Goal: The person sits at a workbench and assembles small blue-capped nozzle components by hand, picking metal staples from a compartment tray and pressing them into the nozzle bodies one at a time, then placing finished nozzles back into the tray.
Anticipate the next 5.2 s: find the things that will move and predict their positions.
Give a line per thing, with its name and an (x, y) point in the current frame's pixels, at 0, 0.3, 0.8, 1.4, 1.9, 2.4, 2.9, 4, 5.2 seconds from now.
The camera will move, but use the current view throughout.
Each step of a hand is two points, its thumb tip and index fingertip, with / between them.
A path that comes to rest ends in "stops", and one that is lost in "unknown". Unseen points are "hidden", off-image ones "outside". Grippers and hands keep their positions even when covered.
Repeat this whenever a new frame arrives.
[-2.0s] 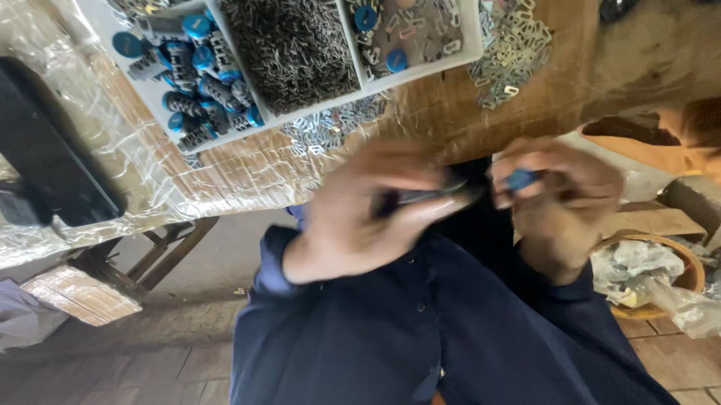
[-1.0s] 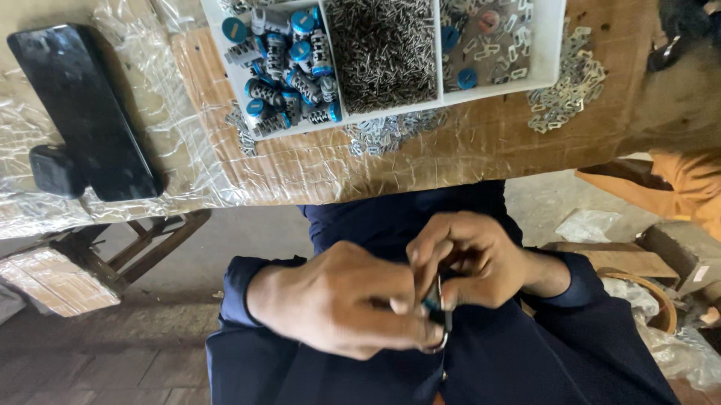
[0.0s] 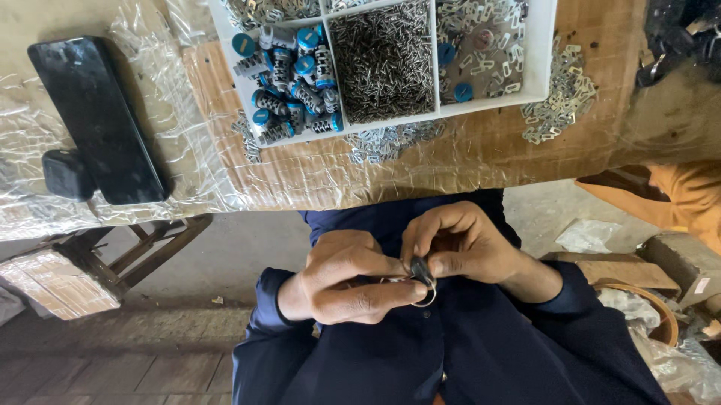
blue-capped grey cylinder: (412, 277) (408, 266) (377, 281) hidden hidden hidden hidden hidden hidden
black-headed keys on a ring: (421, 277) (425, 227) (398, 233) hidden hidden hidden hidden hidden hidden
blue-capped grey cylinder: hidden hidden hidden hidden hidden (257, 83) (415, 28) (395, 58) (386, 86)
left hand: (421, 295)/(420, 293) (435, 276)/(413, 235) (416, 280)/(390, 251) (344, 342)/(360, 338) (254, 111)/(234, 88) (262, 103)/(245, 87) (352, 94)/(345, 73) (373, 77)/(361, 67) (374, 93)/(352, 78)
right hand: (433, 269)/(424, 253) (422, 264)/(403, 229) (389, 283)/(393, 270) (409, 312)/(390, 272) (368, 79)/(376, 66) (383, 64)/(382, 40) (433, 50)/(420, 38) (402, 72)/(397, 30) (398, 92)/(390, 61)

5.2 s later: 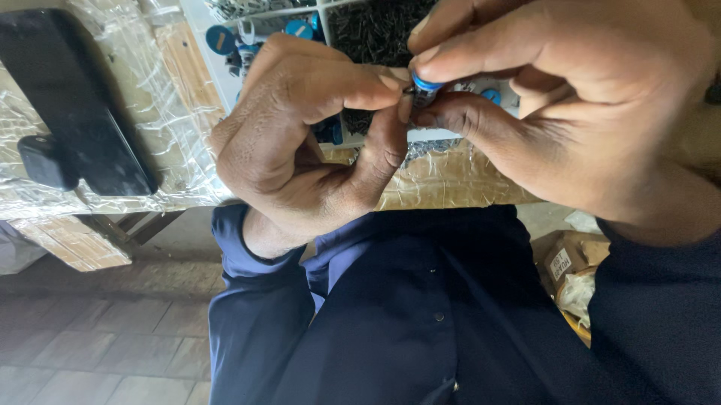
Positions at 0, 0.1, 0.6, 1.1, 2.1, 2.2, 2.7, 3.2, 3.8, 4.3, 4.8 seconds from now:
blue-capped grey cylinder: (425, 89) (423, 92) (424, 88) (424, 85) (425, 81) (423, 79) (452, 25) (441, 45) (421, 90) (441, 51) (438, 84)
left hand: (409, 99)/(384, 83) (407, 100)/(381, 88) (399, 99)/(355, 77) (387, 99)/(352, 75) (396, 104)/(356, 88) (395, 103)/(354, 87) (404, 70)/(404, 47) (399, 57)/(390, 50) (407, 100)/(350, 58) (403, 67)/(381, 50) (405, 101)/(359, 93)
right hand: (439, 95)/(436, 57) (443, 93)/(443, 65) (445, 83)/(422, 75) (431, 91)/(446, 44) (438, 86)/(448, 48) (425, 83)/(438, 43) (451, 97)/(464, 46) (441, 88)/(458, 27) (447, 92)/(445, 57) (453, 87)/(469, 31) (434, 100)/(458, 59)

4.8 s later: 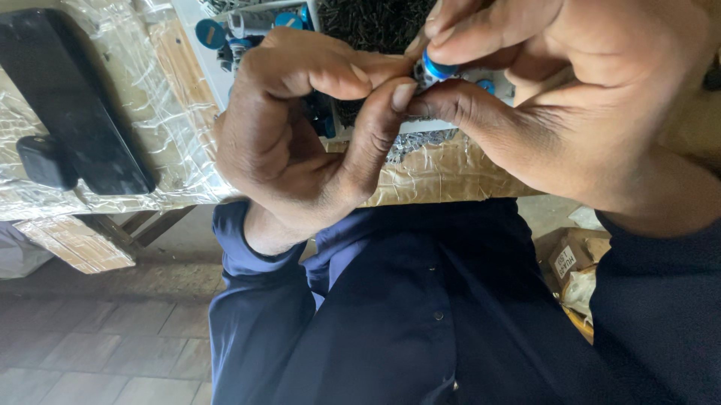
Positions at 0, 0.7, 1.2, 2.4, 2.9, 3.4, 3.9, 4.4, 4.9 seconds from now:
blue-capped grey cylinder: (434, 70) (439, 41) (434, 86) (665, 215) (478, 241) (506, 224) outside (688, 112) (603, 226)
left hand: (401, 88)/(353, 80) (400, 77)/(359, 50) (392, 105)/(331, 75) (501, 145)/(498, 121) (505, 39)/(528, 22) (397, 89)/(469, 64) (581, 220)/(611, 210) (491, 187)/(504, 176) (481, 193)/(502, 169)
right hand: (431, 86)/(454, 42) (441, 77)/(460, 29) (431, 103)/(454, 41) (615, 218)/(717, 166) (471, 253)/(488, 229) (495, 238)/(525, 212) (697, 225)/outside (641, 134)/outside (586, 237)/(648, 195)

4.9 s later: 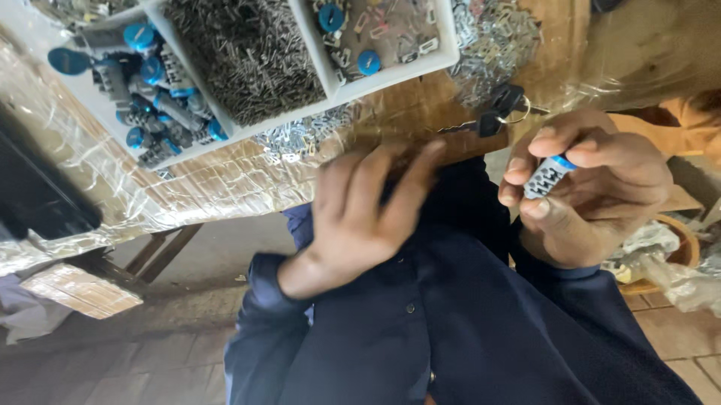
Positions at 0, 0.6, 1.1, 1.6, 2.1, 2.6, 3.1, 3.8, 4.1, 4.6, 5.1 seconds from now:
blue-capped grey cylinder: (548, 177) (479, 219) (416, 217) (377, 243) (373, 249) (384, 222) (393, 221) (375, 224) (374, 222) (347, 233) (362, 237)
left hand: (422, 166)/(431, 137) (446, 156)/(445, 107) (377, 215)/(370, 217) (363, 241)/(353, 240) (372, 252)/(353, 230) (330, 201)/(324, 195) (335, 193)/(310, 170) (356, 228)/(345, 229) (361, 226)/(344, 230) (273, 206)/(244, 199) (279, 210)/(231, 177)
right hand: (535, 192)/(582, 135) (468, 248)/(490, 208) (419, 240)/(420, 199) (389, 254)/(373, 221) (387, 266)/(368, 231) (389, 245)/(379, 205) (396, 245)/(389, 208) (378, 243)/(368, 207) (380, 238)/(371, 208) (353, 255)/(334, 222) (367, 255)/(353, 223)

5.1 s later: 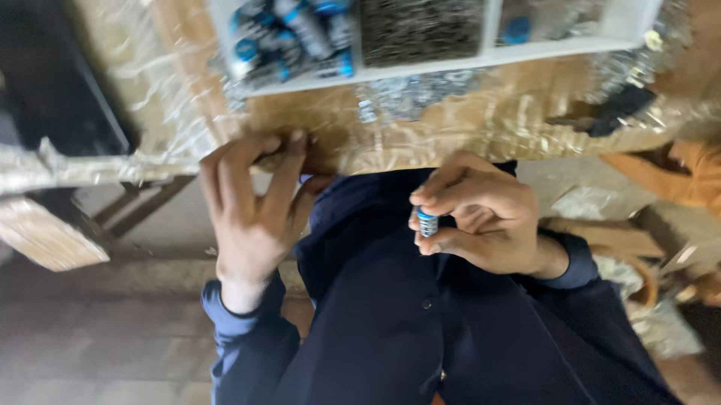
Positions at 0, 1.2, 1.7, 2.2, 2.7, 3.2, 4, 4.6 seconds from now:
blue-capped grey cylinder: (428, 222) (453, 210) (470, 222) (508, 225) (552, 230) (542, 227) (485, 206) (540, 226)
left hand: (326, 179)/(292, 132) (452, 230)/(468, 216) (464, 250)/(492, 232) (459, 246)/(484, 232) (481, 154)/(516, 125) (525, 148)/(543, 91) (481, 232)/(494, 219) (518, 150)/(521, 100)
right hand: (426, 241)/(425, 205) (455, 236)/(457, 196) (475, 250)/(471, 205) (463, 261)/(460, 222) (550, 254)/(563, 207) (534, 254)/(547, 215) (482, 235)/(490, 197) (530, 248)/(549, 212)

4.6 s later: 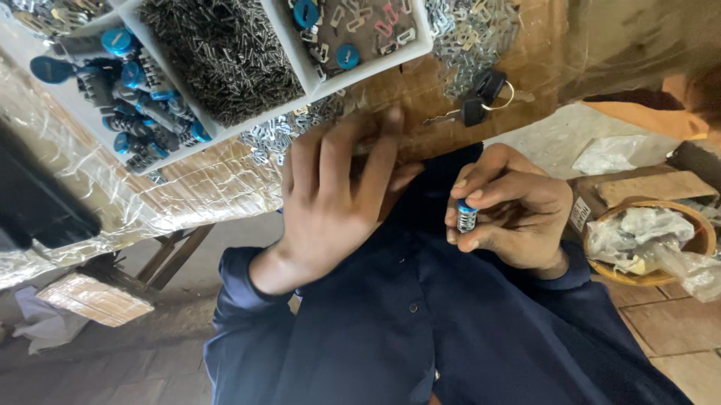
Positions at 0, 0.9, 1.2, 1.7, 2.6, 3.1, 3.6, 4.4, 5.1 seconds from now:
blue-capped grey cylinder: (466, 216) (378, 223) (351, 231) (355, 232) (357, 223) (353, 220) (352, 251) (400, 204) (363, 240)
black-headed keys on a ring: (482, 98) (482, 98) (482, 98) (482, 98) (482, 98) (482, 98) (482, 98) (335, 210) (311, 253)
left hand: (419, 150)/(399, 106) (365, 252)/(361, 241) (283, 209)/(248, 197) (254, 175)/(184, 156) (262, 222)/(252, 221) (320, 229)/(309, 231) (355, 265)/(344, 233) (349, 226)/(330, 223) (346, 267)/(320, 271)
right hand: (464, 240)/(471, 201) (385, 244)/(372, 210) (360, 250)/(342, 217) (363, 249)/(347, 217) (363, 242)/(348, 205) (361, 240)/(349, 201) (371, 266)/(346, 230) (419, 193)/(409, 178) (378, 232)/(375, 202)

